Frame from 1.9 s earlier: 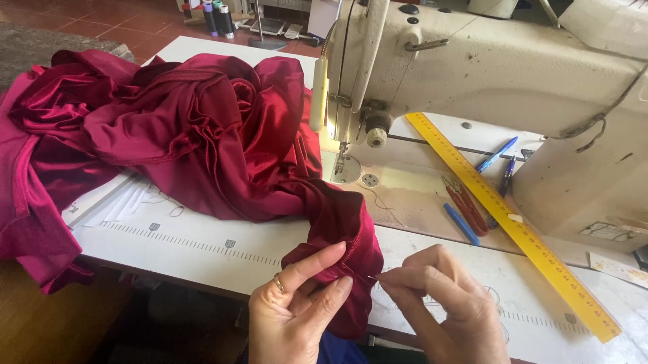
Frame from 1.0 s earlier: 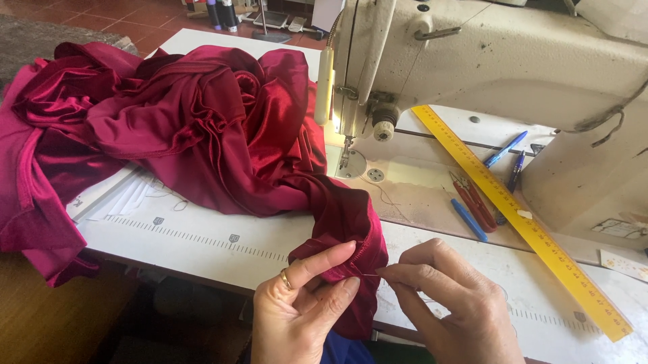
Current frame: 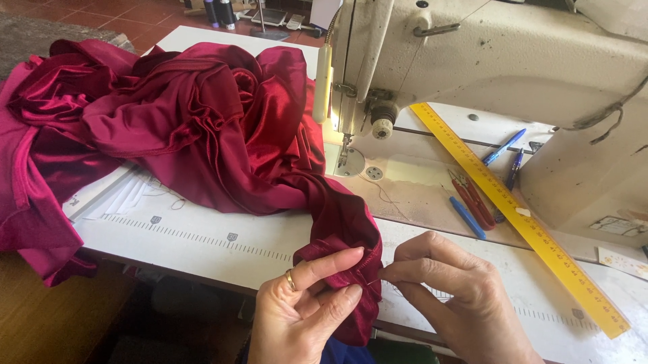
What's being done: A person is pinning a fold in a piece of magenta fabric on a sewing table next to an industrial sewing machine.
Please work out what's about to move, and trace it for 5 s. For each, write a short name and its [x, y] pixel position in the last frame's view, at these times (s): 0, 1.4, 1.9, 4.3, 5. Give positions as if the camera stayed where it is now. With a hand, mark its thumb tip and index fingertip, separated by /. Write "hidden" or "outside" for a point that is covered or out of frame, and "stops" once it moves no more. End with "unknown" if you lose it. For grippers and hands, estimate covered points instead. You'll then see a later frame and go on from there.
magenta satin fabric: [192, 131] [193, 131] [194, 131] [173, 132] [180, 134]
left hand: [361, 292]/[360, 253] [361, 296]/[362, 254] [362, 297]/[364, 256] [324, 277]/[304, 225] [336, 285]/[328, 244]

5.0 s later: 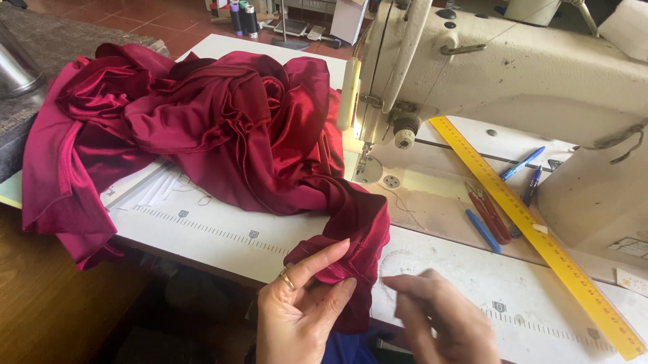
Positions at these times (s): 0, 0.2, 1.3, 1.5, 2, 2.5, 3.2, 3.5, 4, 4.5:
threaded sewing needle: hidden hidden [372, 304] [377, 288] [371, 286] [371, 286] [372, 289] [372, 288] [374, 291] [376, 295]
right hand: [401, 296]/[380, 291] [366, 288]/[360, 277] [399, 299]/[397, 297] [387, 305]/[383, 301] [385, 307]/[371, 292] [389, 308]/[371, 292] [388, 308]/[374, 294] [388, 307]/[374, 295] [389, 307]/[375, 296] [387, 309]/[376, 301]

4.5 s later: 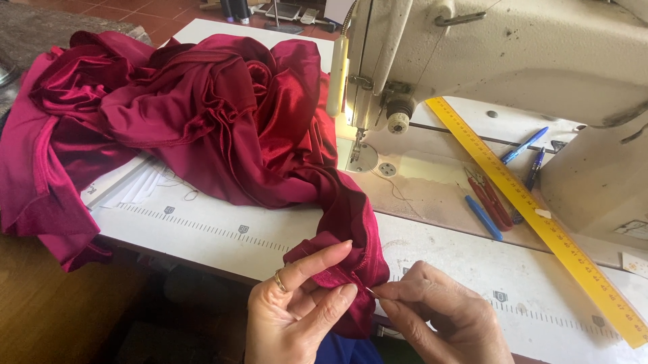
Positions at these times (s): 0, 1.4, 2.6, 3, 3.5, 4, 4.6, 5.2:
left hand: [354, 292]/[349, 248] [362, 302]/[364, 254] [371, 302]/[362, 251] [349, 289]/[332, 231] [342, 288]/[323, 230] [347, 287]/[326, 228] [351, 291]/[342, 238] [362, 295]/[358, 249]
right hand: [383, 306]/[371, 298] [387, 307]/[390, 310] [376, 315]/[366, 308] [518, 297]/[518, 284] [576, 264]/[611, 277] [559, 295]/[577, 320] [416, 293]/[404, 289] [367, 292]/[366, 289]

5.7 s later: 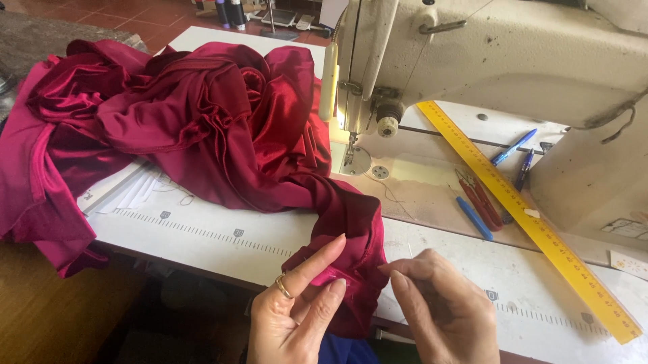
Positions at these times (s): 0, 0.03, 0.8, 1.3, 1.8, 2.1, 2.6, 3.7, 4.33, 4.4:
threaded sewing needle: [410, 250] [412, 250] [381, 275] [364, 289] [376, 291] [376, 292] [378, 293] stops
left hand: [343, 284]/[343, 240] [342, 284]/[343, 240] [345, 286]/[324, 233] [358, 295]/[334, 246] [354, 291]/[339, 228] [357, 292]/[338, 228] [358, 294]/[334, 232] [364, 299]/[341, 239] [367, 300]/[347, 241] [366, 301]/[347, 240]
right hand: [392, 276]/[380, 279] [396, 276]/[381, 279] [391, 305]/[394, 302] [375, 293]/[378, 300] [387, 294]/[395, 302] [388, 297]/[395, 305] [389, 299]/[393, 307] [387, 301]/[392, 310] stops

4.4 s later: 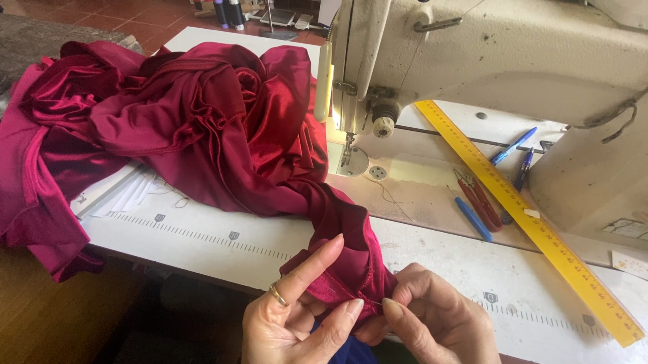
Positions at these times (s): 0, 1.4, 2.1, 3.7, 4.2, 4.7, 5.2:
threaded sewing needle: [377, 302] [376, 313] [374, 316] hidden hidden hidden [359, 302]
left hand: [362, 306]/[342, 244] [360, 307]/[354, 246] [355, 309]/[349, 247] [348, 295]/[329, 232] [334, 286]/[313, 226] [344, 295]/[334, 254] [338, 298]/[339, 259]
right hand: [387, 310]/[393, 316] [383, 324]/[381, 316] [384, 329]/[390, 323] [576, 304]/[501, 332] unknown

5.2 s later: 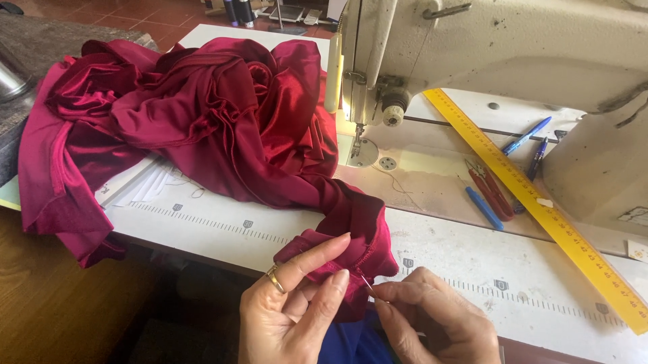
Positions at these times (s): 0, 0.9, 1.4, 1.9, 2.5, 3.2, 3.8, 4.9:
threaded sewing needle: [368, 284] [368, 285] [369, 286] [372, 286] [374, 289] [378, 294] [367, 289] hidden
left hand: [347, 278]/[348, 242] [355, 283]/[346, 238] [360, 286]/[352, 245] [363, 286]/[357, 243] [362, 288]/[359, 243] [360, 292]/[364, 249] [356, 291]/[356, 249] [338, 273]/[317, 223]
right hand: [375, 301]/[368, 294] [375, 302]/[368, 298] [382, 303]/[371, 296] [388, 306]/[375, 298] [387, 306]/[381, 300] [385, 302]/[386, 307] [388, 303]/[391, 312] unknown

